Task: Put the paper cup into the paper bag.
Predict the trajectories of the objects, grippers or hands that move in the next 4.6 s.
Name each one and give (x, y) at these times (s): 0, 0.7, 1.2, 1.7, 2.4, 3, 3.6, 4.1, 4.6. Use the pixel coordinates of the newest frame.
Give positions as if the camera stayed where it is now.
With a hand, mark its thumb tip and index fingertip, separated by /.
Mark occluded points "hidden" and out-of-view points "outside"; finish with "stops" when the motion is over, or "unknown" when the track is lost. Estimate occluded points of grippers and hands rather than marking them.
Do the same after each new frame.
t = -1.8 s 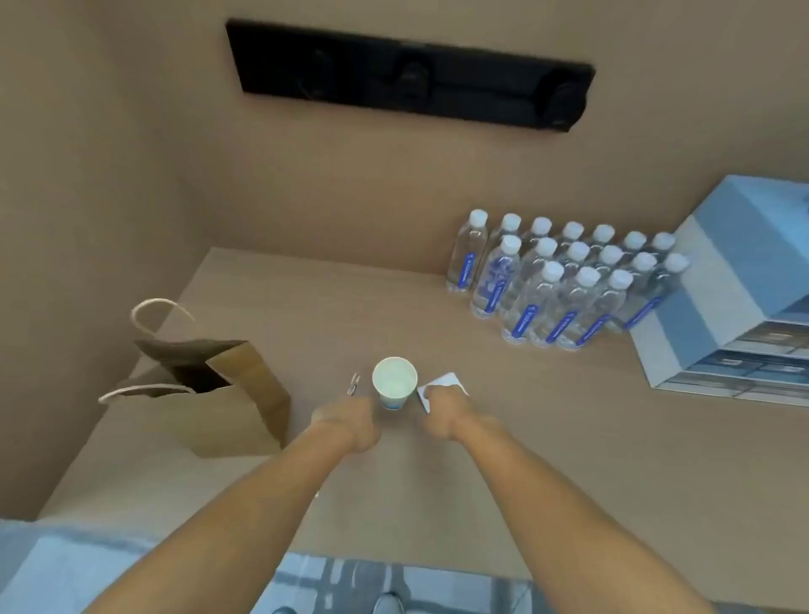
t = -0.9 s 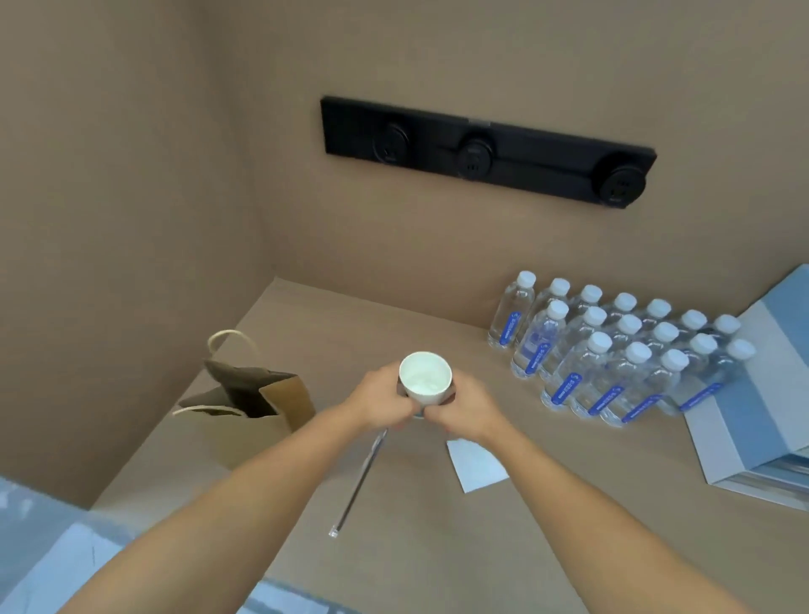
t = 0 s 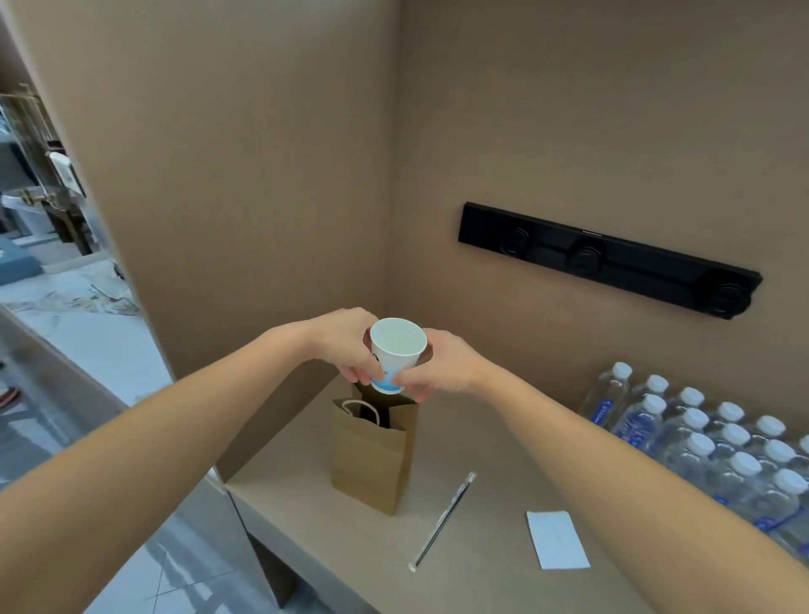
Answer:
white and blue paper cup: (396, 352) (369, 369) (367, 371) (371, 377) (377, 378) (374, 399) hidden hidden hidden
brown paper bag: (374, 452) (374, 452) (374, 452) (374, 452) (374, 452) (374, 435) (377, 414) (370, 413) (363, 414)
left hand: (383, 377)/(397, 348) (349, 392)/(362, 380) (351, 396)/(375, 384) (356, 403)/(374, 394) (369, 410)/(375, 394) (362, 398)/(355, 390) (351, 419)/(341, 417) (346, 422)/(335, 423) (396, 374)/(394, 372)
right hand: (396, 381)/(392, 351) (372, 396)/(373, 377) (365, 399)/(371, 378) (366, 401)/(384, 391) (369, 403)/(385, 366) (361, 417)/(388, 392) (371, 416)/(377, 418) (371, 426)/(374, 424) (416, 362)/(409, 368)

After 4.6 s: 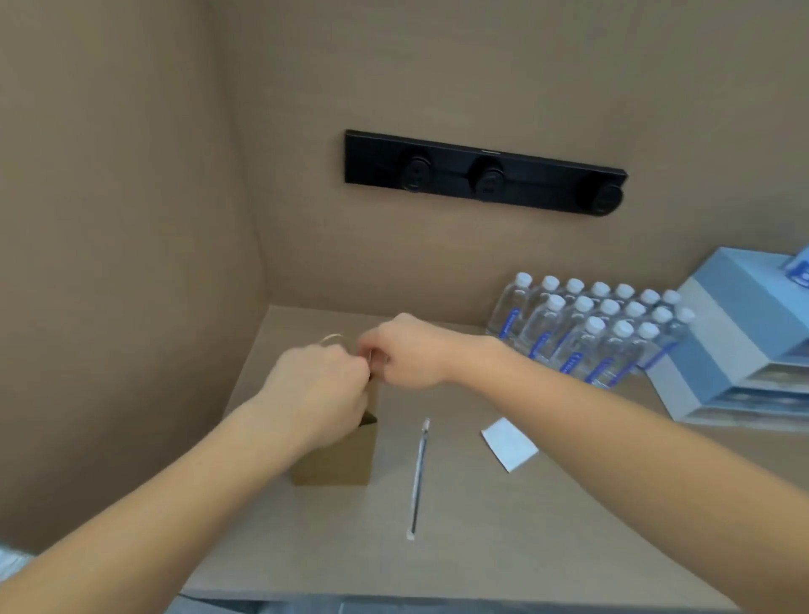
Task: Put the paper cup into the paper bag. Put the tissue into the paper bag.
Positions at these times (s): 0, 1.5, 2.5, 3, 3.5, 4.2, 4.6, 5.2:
brown paper bag: (338, 443) (332, 416) stops
white tissue: (509, 443) (490, 451) (437, 483) (397, 372) (326, 356) (325, 380) hidden hidden
left hand: (363, 382)/(355, 378) (395, 539)/(351, 500) (304, 489)/(263, 466) (296, 487)/(261, 468) (292, 484)/(262, 463) stops
right hand: (380, 359)/(369, 365) (489, 475)/(476, 458) (444, 461)/(445, 455) (406, 362)/(401, 352) (351, 356)/(354, 357) (351, 367)/(358, 371) (340, 390)/(330, 391) (329, 390)/(322, 389)

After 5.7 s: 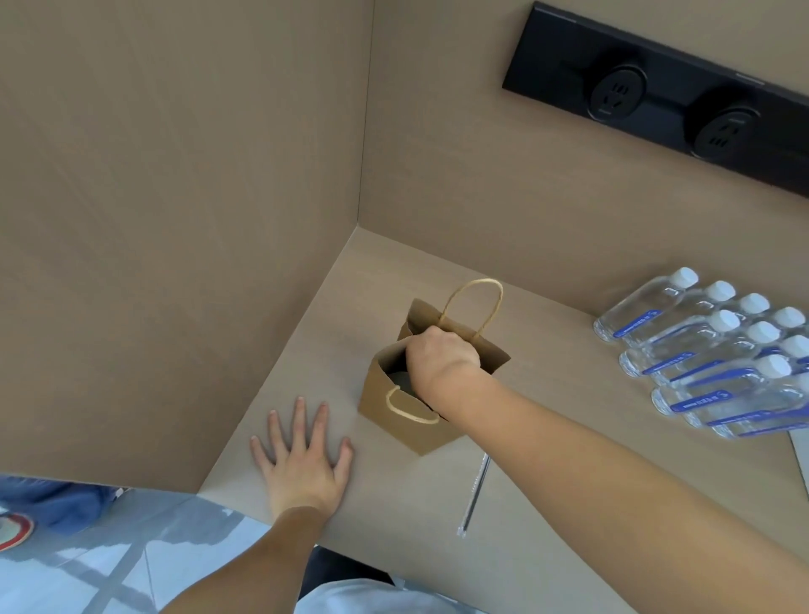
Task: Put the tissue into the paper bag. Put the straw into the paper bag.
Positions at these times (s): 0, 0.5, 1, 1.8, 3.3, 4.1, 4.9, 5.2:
wrapped straw: (479, 479) (479, 479) (486, 474) (483, 451) (422, 334) hidden (437, 363) (437, 363)
left hand: (343, 438)/(319, 405) (344, 437)/(320, 405) (344, 440)/(321, 407) (342, 439)/(320, 406) (344, 437)/(319, 405) (343, 436)/(319, 403) (341, 431)/(320, 404) (341, 373)/(359, 349)
right hand: (435, 368)/(421, 360) (543, 344)/(521, 359) (496, 445)/(498, 444) (487, 439)/(499, 441) (430, 332)/(427, 348) (453, 343)/(441, 347) (474, 339)/(447, 332) (529, 373)/(517, 364)

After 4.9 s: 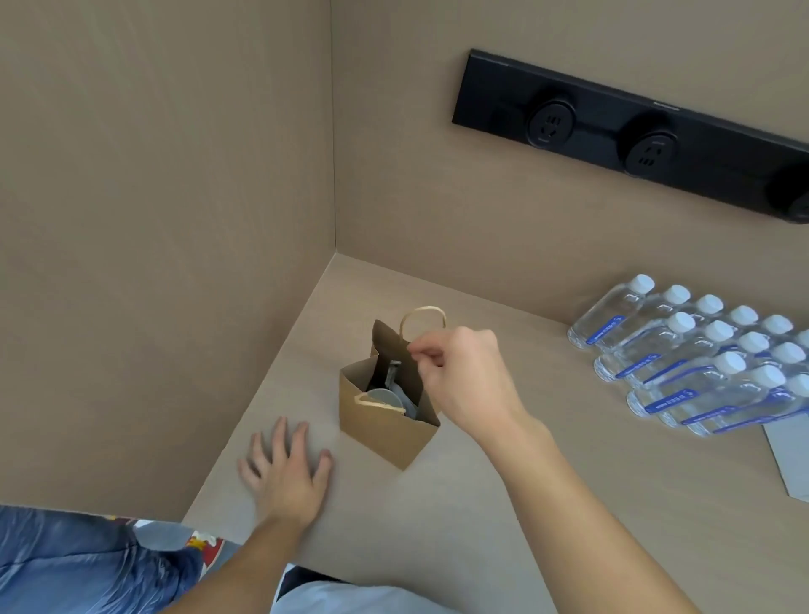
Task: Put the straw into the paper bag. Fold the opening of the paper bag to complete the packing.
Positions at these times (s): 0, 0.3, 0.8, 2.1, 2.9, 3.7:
brown paper bag: (389, 401) (389, 401) (393, 404) (397, 423) (398, 426) (428, 384)
left hand: (323, 451)/(302, 427) (317, 394)/(332, 369) (350, 410)/(369, 384) (354, 395)/(373, 403) (374, 388)/(380, 384) (404, 342)/(409, 340)
right hand: (433, 354)/(410, 348) (483, 382)/(471, 374) (400, 436)/(422, 399) (436, 413)/(429, 404) (442, 406)/(442, 405) (477, 363)/(469, 361)

